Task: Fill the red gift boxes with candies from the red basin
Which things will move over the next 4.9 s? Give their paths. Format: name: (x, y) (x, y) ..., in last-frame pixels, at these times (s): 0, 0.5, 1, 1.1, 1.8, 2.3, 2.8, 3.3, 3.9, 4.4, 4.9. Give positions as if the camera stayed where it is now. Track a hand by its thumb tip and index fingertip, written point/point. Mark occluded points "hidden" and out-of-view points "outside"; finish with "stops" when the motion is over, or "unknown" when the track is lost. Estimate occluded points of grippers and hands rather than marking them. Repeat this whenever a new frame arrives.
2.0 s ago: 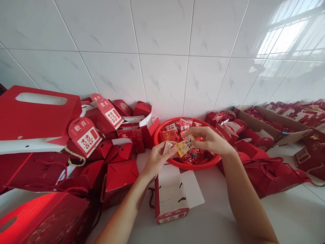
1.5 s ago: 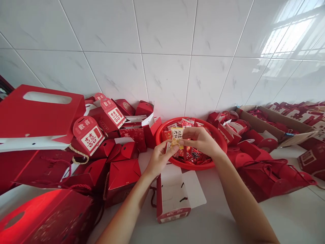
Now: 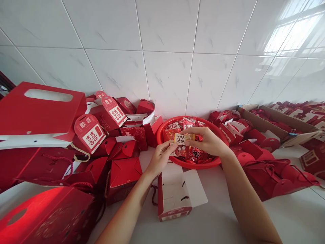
yellow and white candy packets: (183, 139) (179, 136) (176, 133) (175, 134) (176, 133) (176, 134) (176, 134) (176, 134) (177, 135) (173, 138) (167, 146)
red candy packet with black lettering: hidden hidden hidden hidden hidden hidden (199, 136) (202, 130) (201, 131) (183, 135) (168, 131)
left hand: (179, 143)/(179, 150) (177, 141)/(178, 144) (175, 139)/(175, 140) (175, 139)/(175, 140) (175, 139)/(176, 140) (175, 139)/(177, 139) (175, 139)/(178, 139) (175, 140)/(178, 138) (179, 140)/(179, 141) (177, 141)/(179, 141) (170, 137)/(170, 138)
right hand: (184, 141)/(178, 135) (187, 135)/(180, 130) (189, 149)/(182, 144) (189, 149)/(184, 145) (187, 155)/(191, 153) (200, 153)/(199, 153) (199, 137)/(194, 132) (204, 129)/(201, 124) (202, 129)/(201, 124) (182, 133)/(182, 128) (192, 133)/(188, 131)

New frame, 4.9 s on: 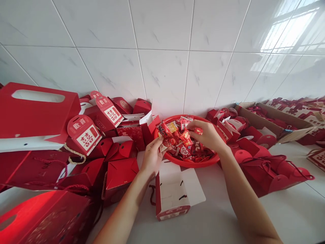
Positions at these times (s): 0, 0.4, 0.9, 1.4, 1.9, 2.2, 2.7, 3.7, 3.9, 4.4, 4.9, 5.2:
red gift box with white double-happiness label: (173, 195) (173, 195) (173, 195) (173, 195) (173, 195) (173, 195) (168, 199) (167, 202) (167, 202) (166, 208) (167, 206) (166, 200)
yellow and white candy packets: (164, 146) (164, 140) (172, 142) (166, 160) (172, 160) (170, 175) (164, 193) (164, 193) (164, 193) (164, 194) hidden hidden
red candy packet with black lettering: (164, 131) (166, 131) (179, 146) (174, 172) (180, 175) (184, 184) (178, 180) (166, 206) (166, 206) (162, 213) (163, 210) (161, 206)
small red and gold candy: (199, 131) (191, 139) (185, 147) (160, 204) (160, 204) (160, 204) (160, 204) hidden hidden hidden hidden hidden
left hand: (166, 137)/(167, 138) (169, 137)/(171, 138) (176, 148)/(169, 161) (166, 165)/(156, 178) (172, 166)/(159, 180) (169, 173)/(161, 186) (163, 169)/(156, 183) (167, 155)/(171, 152) (165, 171)/(165, 175) (151, 183)/(166, 180) (154, 178)/(165, 181) (153, 176)/(163, 179)
right hand: (188, 132)/(185, 130) (190, 142)/(188, 143) (186, 151)/(185, 148) (176, 179)/(169, 171) (179, 168)/(177, 163) (183, 175)/(177, 175) (180, 172)/(170, 175) (175, 168)/(173, 167) (181, 175)/(176, 177) (183, 188)/(177, 194) (175, 213)/(176, 212) (174, 204)/(176, 206)

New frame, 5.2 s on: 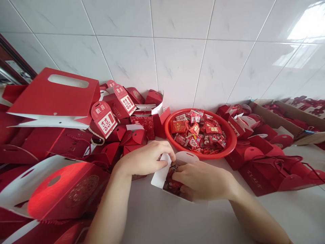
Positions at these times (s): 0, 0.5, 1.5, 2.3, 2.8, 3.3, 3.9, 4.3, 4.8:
red gift box with white double-happiness label: (178, 181) (177, 178) (177, 179) (179, 181) (179, 188) (185, 197) (184, 193) (183, 187) (182, 182)
left hand: (164, 161)/(173, 164) (162, 162)/(172, 163) (163, 162)/(172, 161) (163, 167)/(170, 163) (169, 169)/(174, 162) (185, 180)/(184, 159) (178, 183)/(180, 188) (180, 177)/(176, 188) (179, 177)/(180, 186)
right hand: (183, 187)/(184, 189) (193, 162)/(182, 165) (183, 177)/(179, 184) (196, 155)/(195, 160) (195, 169)/(203, 174) (197, 175)/(194, 171) (189, 180)/(187, 184) (191, 174)/(188, 176) (190, 175)/(187, 175)

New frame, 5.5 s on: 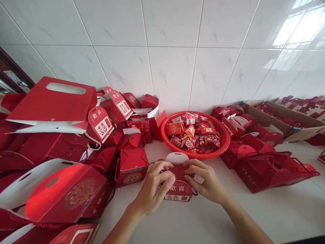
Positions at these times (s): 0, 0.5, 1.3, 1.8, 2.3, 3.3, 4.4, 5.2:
red gift box with white double-happiness label: (178, 180) (178, 181) (178, 181) (176, 181) (177, 184) (180, 190) (182, 184) (215, 199)
left hand: (172, 176)/(176, 184) (171, 179)/(176, 184) (171, 182)/(175, 184) (173, 185)/(173, 171) (172, 184)/(174, 173) (178, 187)/(177, 169) (166, 183)/(170, 173) outside/(209, 188)
right hand: (187, 175)/(185, 179) (187, 174)/(184, 176) (184, 178)/(179, 177) (192, 167)/(190, 172) (188, 168)/(188, 178) (203, 185)/(207, 193) (199, 186)/(201, 181) (209, 193)/(206, 183)

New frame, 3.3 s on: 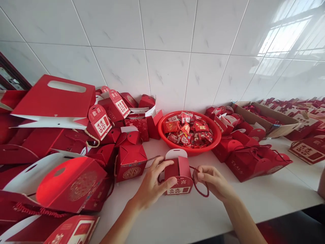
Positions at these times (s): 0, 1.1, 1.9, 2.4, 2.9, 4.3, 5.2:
red gift box with white double-happiness label: (177, 175) (179, 171) (201, 178) (228, 173) (253, 162) stops
red gift box with gold round emblem: (131, 163) (131, 163) (131, 163) (131, 163) (131, 163) (131, 162) (153, 166)
left hand: (175, 176)/(174, 162) (164, 172)/(168, 164) (203, 215)/(202, 173) (230, 225)/(223, 181) (184, 199)/(189, 179) (136, 167)/(121, 149) (135, 183)/(136, 174)
right hand: (197, 173)/(200, 181) (194, 173)/(196, 170) (202, 178)/(200, 170) (238, 170)/(234, 169) (246, 165)/(251, 163) (219, 163)/(217, 156) (173, 149)/(170, 162)

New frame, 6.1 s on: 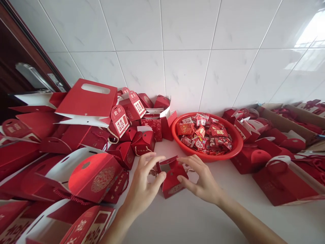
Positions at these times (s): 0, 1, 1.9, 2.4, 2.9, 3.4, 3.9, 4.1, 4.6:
red gift box with gold round emblem: (172, 177) (175, 175) (181, 174) (183, 174) stops
red candy packet with round white logo: hidden (200, 143) (200, 143) (200, 143) (201, 141) (199, 133) (193, 134) (192, 132) (181, 127)
left hand: (161, 170)/(164, 161) (165, 175)/(170, 156) (172, 165)/(173, 155) (172, 161)/(174, 155) (169, 148)/(166, 141) (184, 133)/(186, 130) (189, 131)/(189, 133) (188, 129)/(189, 132) (180, 123)/(178, 127)
right hand: (181, 175)/(176, 163) (169, 193)/(176, 182) (182, 189)/(190, 170) (200, 137)/(201, 137) (198, 144)/(203, 141) (196, 132)/(204, 133) (192, 139)/(192, 137) (192, 137)/(193, 138) (197, 139)/(193, 135)

